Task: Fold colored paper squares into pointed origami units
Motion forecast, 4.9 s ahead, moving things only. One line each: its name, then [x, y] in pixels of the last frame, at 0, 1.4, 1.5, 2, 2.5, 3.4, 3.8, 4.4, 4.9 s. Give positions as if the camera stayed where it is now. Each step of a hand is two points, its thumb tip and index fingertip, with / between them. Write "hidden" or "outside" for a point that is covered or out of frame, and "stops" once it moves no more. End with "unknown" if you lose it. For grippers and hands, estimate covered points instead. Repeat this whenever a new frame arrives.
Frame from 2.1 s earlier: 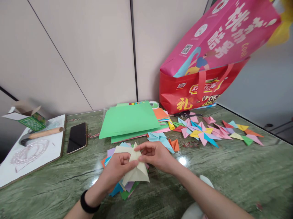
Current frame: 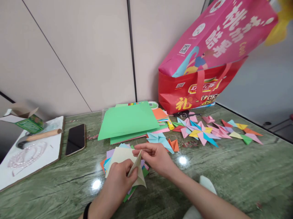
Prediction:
left hand: [137, 169]/[132, 177] [143, 165]/[140, 172] [143, 167]/[141, 172] [142, 164]/[135, 170] [139, 157]/[140, 170] [141, 161]/[142, 169] [141, 161]/[140, 169] [143, 165]/[140, 174] [145, 172]/[142, 179]
right hand: [140, 154]/[133, 149] [139, 149]/[140, 149] [138, 149]/[139, 150] [136, 159]/[142, 152] [137, 161]/[137, 153] [137, 160]/[135, 157] [137, 160]/[135, 156] [136, 159]/[138, 151] [136, 155]/[141, 157]

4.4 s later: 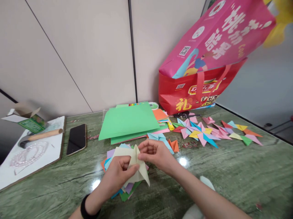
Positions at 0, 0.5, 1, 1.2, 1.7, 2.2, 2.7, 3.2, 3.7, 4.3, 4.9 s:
pale yellow origami paper: [138, 167] [140, 172] [140, 173] [136, 165] [131, 160] [129, 158] [136, 168] [138, 172] [139, 175] [137, 172] [138, 179]
left hand: [143, 165]/[140, 174] [145, 172]/[143, 178] [145, 173]/[139, 181] [141, 163]/[140, 169] [136, 157]/[137, 156] [133, 153]/[135, 153] [143, 167]/[143, 167] [144, 170]/[144, 175] [145, 173]/[144, 180] [137, 155]/[137, 161] [136, 155]/[135, 158]
right hand: [136, 158]/[139, 151] [137, 154]/[141, 157] [138, 149]/[142, 155] [135, 160]/[138, 153] [138, 162]/[140, 154] [141, 159]/[142, 152] [135, 158]/[141, 161] [134, 158]/[141, 160] [136, 159]/[140, 149] [137, 156]/[140, 152] [136, 157]/[138, 157]

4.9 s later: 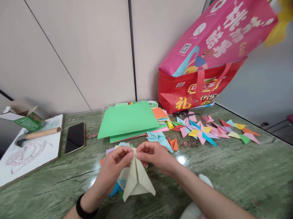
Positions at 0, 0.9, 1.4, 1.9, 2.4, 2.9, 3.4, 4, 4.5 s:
pale yellow origami paper: [137, 178] [137, 183] [142, 185] [135, 172] [134, 155] [134, 152] [135, 154] [134, 153] [133, 159]
left hand: [135, 153]/[134, 157] [137, 157]/[135, 162] [138, 160]/[137, 161] [128, 147]/[127, 150] [129, 152]/[128, 151] [127, 151]/[126, 150] [127, 148]/[128, 146] [126, 150]/[129, 143] [123, 147]/[130, 147]
right hand: [135, 155]/[137, 156] [135, 161]/[138, 161] [136, 164]/[139, 161] [130, 170]/[133, 160] [134, 158]/[132, 160] [136, 154]/[137, 159] [132, 165]/[132, 154] [133, 154]/[134, 150] [131, 164]/[136, 161]

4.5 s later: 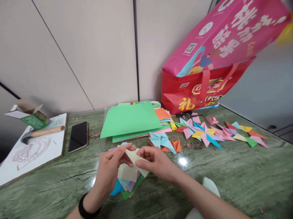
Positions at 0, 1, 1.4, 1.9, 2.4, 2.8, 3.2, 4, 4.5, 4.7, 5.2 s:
pale yellow origami paper: [136, 159] [138, 164] [136, 161] [137, 154] [139, 153] [139, 153] [137, 151] [136, 151] [136, 152] [137, 152] [136, 154]
left hand: [127, 147]/[133, 147] [132, 150]/[132, 154] [132, 151]/[130, 155] [130, 149]/[127, 148] [130, 151]/[126, 152] [131, 151]/[130, 149] [132, 153]/[129, 151] [132, 154]/[131, 153] [132, 154]/[131, 152] [132, 154]/[131, 153] [136, 157]/[133, 152]
right hand: [134, 164]/[139, 161] [134, 161]/[133, 156] [133, 164]/[137, 166] [139, 158]/[138, 153] [140, 155]/[142, 156] [139, 157]/[141, 153] [140, 154]/[143, 153] [141, 152]/[143, 153] [141, 153]/[143, 154] [141, 153]/[143, 152] [139, 154]/[139, 156]

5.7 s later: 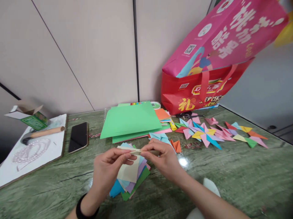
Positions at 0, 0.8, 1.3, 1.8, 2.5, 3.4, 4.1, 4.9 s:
left hand: [131, 154]/[131, 153] [133, 155]/[133, 153] [132, 154]/[132, 152] [133, 157]/[135, 159] [139, 160]/[138, 157] [137, 157]/[138, 157] [130, 150]/[131, 150] [131, 149]/[131, 150]
right hand: [141, 153]/[140, 155] [141, 154]/[140, 156] [140, 153]/[140, 156] [139, 156]/[138, 158] [138, 157]/[139, 156] [139, 160]/[139, 156] [142, 155]/[142, 151] [142, 158]/[142, 156]

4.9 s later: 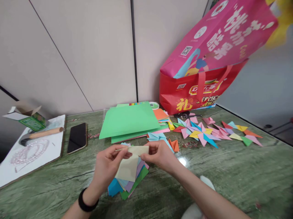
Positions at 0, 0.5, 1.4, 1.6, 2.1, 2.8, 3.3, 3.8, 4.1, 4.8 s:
pale yellow origami paper: [136, 150] [134, 150] [131, 151] [131, 151] [130, 154] [129, 152] [128, 153] [127, 152] [128, 150] [128, 153]
left hand: [129, 149]/[129, 149] [123, 146]/[124, 147] [129, 150]/[129, 154] [128, 149]/[128, 154] [127, 148]/[125, 160] [128, 147]/[129, 152] [128, 148]/[126, 149] [128, 147]/[125, 147] [130, 151]/[130, 150] [132, 153]/[132, 163]
right hand: [140, 157]/[141, 156] [147, 140]/[146, 139] [136, 160]/[136, 151] [137, 156]/[137, 147] [141, 143]/[132, 160] [135, 155]/[133, 164] [141, 158]/[133, 150] [139, 145]/[135, 147] [138, 150]/[136, 150] [137, 153]/[137, 152]

